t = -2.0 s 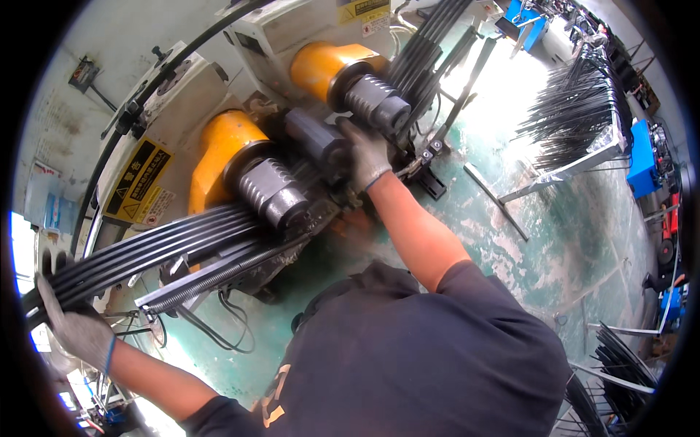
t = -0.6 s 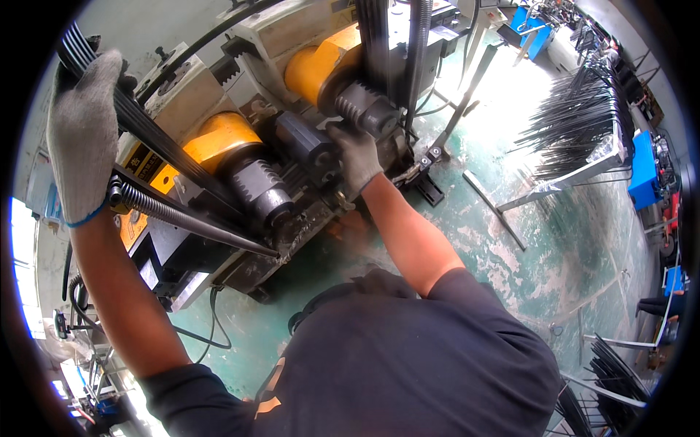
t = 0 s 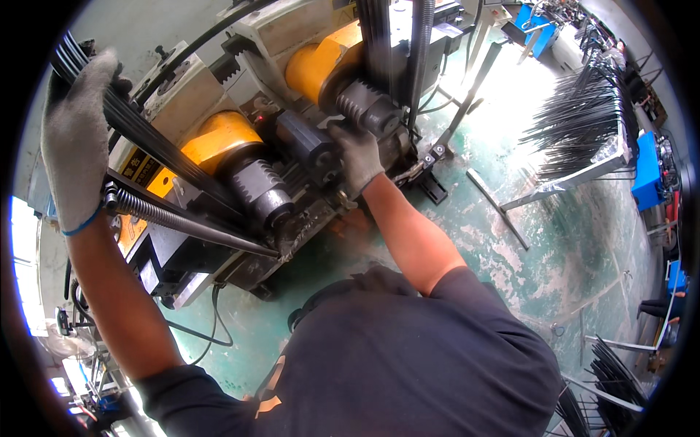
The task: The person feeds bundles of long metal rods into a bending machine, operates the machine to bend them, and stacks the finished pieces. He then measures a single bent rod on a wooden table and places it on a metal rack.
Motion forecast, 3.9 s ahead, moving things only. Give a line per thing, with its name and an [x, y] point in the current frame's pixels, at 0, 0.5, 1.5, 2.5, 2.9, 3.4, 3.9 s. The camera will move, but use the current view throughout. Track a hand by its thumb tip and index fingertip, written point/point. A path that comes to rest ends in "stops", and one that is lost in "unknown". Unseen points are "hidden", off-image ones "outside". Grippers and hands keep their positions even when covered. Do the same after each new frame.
bundle of black metal rods: [310, 192] [315, 183] [318, 186] [579, 209] [628, 171] [625, 145] [634, 136]
left hand: [104, 66]/[104, 66] [81, 102]/[93, 94] [70, 151]/[78, 140] [354, 319]/[333, 300] [495, 233]/[498, 225] [592, 123]/[589, 122] [622, 137]/[618, 124]
right hand: [332, 131]/[334, 124] [336, 143]/[333, 141] [330, 150]/[330, 144] [562, 202]/[559, 206] [630, 176]/[630, 176] [619, 129]/[622, 120] [624, 123]/[625, 113]

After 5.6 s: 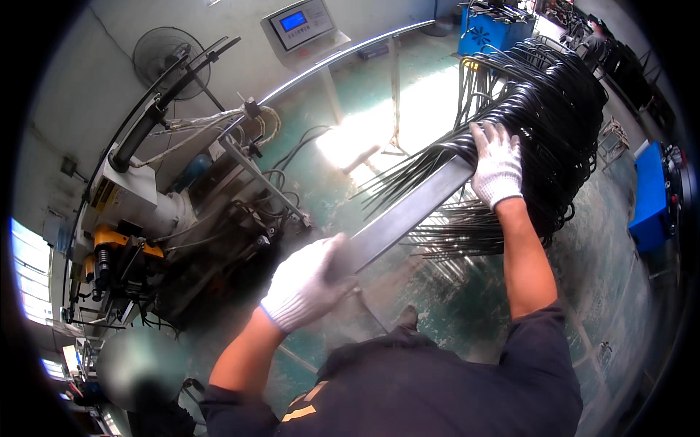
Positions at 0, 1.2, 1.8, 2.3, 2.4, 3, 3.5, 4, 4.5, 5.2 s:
bundle of black metal rods: hidden hidden hidden hidden hidden outside [160, 435] [142, 408] [119, 352] [113, 302]
left hand: [351, 279]/[341, 236] [175, 392]/[173, 389] outside outside outside outside outside/[159, 436] [131, 425]/[131, 422] [100, 370]/[101, 365] [99, 335]/[100, 331]
right hand: [484, 162]/[478, 123] [219, 319]/[220, 311] outside/[158, 436] outside outside outside [156, 392]/[154, 384] [158, 358]/[157, 358] [144, 319]/[143, 315] [116, 278]/[118, 272]

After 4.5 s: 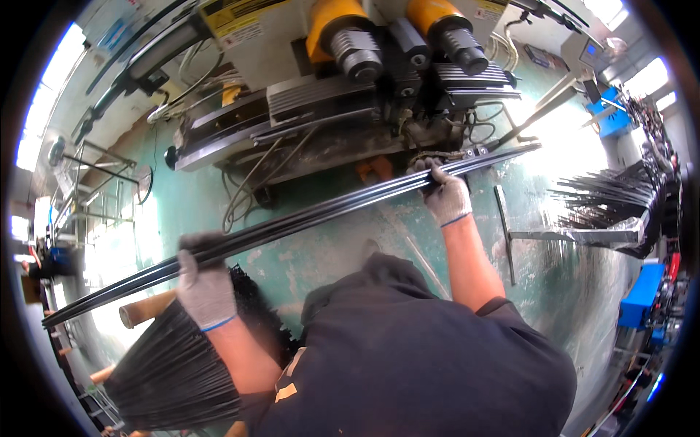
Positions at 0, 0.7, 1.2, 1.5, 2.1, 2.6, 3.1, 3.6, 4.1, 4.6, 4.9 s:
bundle of black metal rods: [323, 212] [352, 98] [349, 98] [345, 97] [331, 102] [306, 99] [297, 125] [274, 126] [335, 121] [386, 80] [386, 80]
left hand: [182, 256]/[193, 238] [161, 156]/[172, 148] [191, 129]/[202, 123] [206, 126]/[220, 119] [216, 126]/[227, 121] [187, 142]/[212, 128] [106, 209]/[116, 203] [109, 203]/[110, 197] [108, 204]/[113, 197] [140, 215]/[151, 213] [232, 205]/[240, 200]
right hand: [435, 167]/[433, 160] [442, 76]/[440, 72] [439, 80]/[428, 85] [437, 72]/[430, 75] [452, 95]/[442, 97] [439, 157]/[437, 159] [401, 200]/[398, 207] [395, 200]/[393, 208] [389, 208]/[390, 215] [380, 199]/[381, 208] [404, 183]/[406, 185]

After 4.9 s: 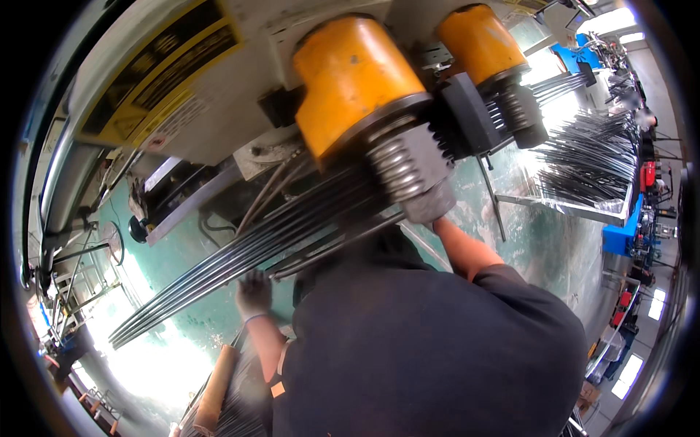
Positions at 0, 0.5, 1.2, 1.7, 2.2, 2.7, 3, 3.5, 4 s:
bundle of black metal rods: [355, 191] [355, 191] [355, 191] [355, 191] [355, 191] [355, 191] [453, 133] [432, 139] [429, 142]
left hand: [235, 279]/[243, 274] [275, 267]/[277, 263] [300, 281]/[297, 281] [354, 275]/[354, 276] [312, 268]/[310, 265] unknown
right hand: [407, 204]/[408, 202] [419, 226]/[423, 229] [435, 236]/[437, 237] [459, 233]/[460, 235] [468, 216]/[466, 220] unknown

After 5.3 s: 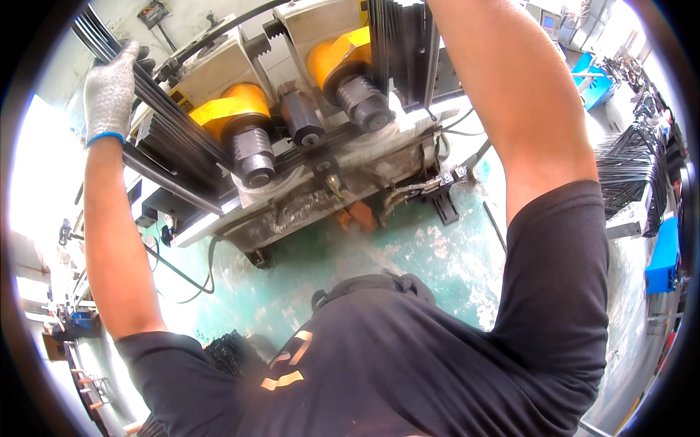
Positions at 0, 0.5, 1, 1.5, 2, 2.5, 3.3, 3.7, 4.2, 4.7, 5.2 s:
bundle of black metal rods: [312, 153] [313, 150] [362, 225] [428, 299] [454, 321] [472, 307] [474, 307] [477, 309] stops
left hand: [135, 45]/[140, 49] [134, 58]/[129, 61] [141, 117]/[147, 107] [444, 225]/[450, 212] [538, 301]/[545, 296] [521, 299]/[524, 295] [518, 293]/[519, 288] [519, 295]/[522, 291] [519, 297]/[519, 293] [519, 296]/[521, 289] [517, 297]/[522, 287]

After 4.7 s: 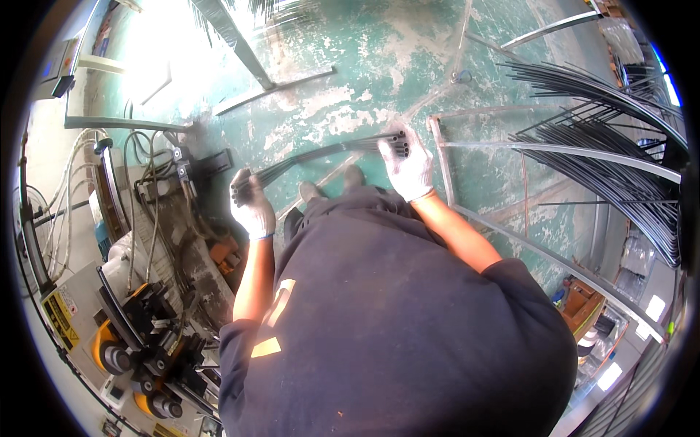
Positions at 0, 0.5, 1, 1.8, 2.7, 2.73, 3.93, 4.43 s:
bundle of black metal rods: [319, 152] [309, 153] [309, 156] [315, 155] [274, 177] [265, 184] [312, 156] [313, 155]
single bent black metal rod: hidden hidden [334, 145] [321, 136] [331, 117] [316, 131] [317, 147] [319, 149]
right hand: [381, 142]/[398, 125] [391, 139]/[403, 125] [391, 126]/[392, 122] [428, 52]/[434, 53] [261, 160]/[272, 154] [254, 169]/[266, 162] [397, 136]/[399, 136] [394, 150]/[401, 151]

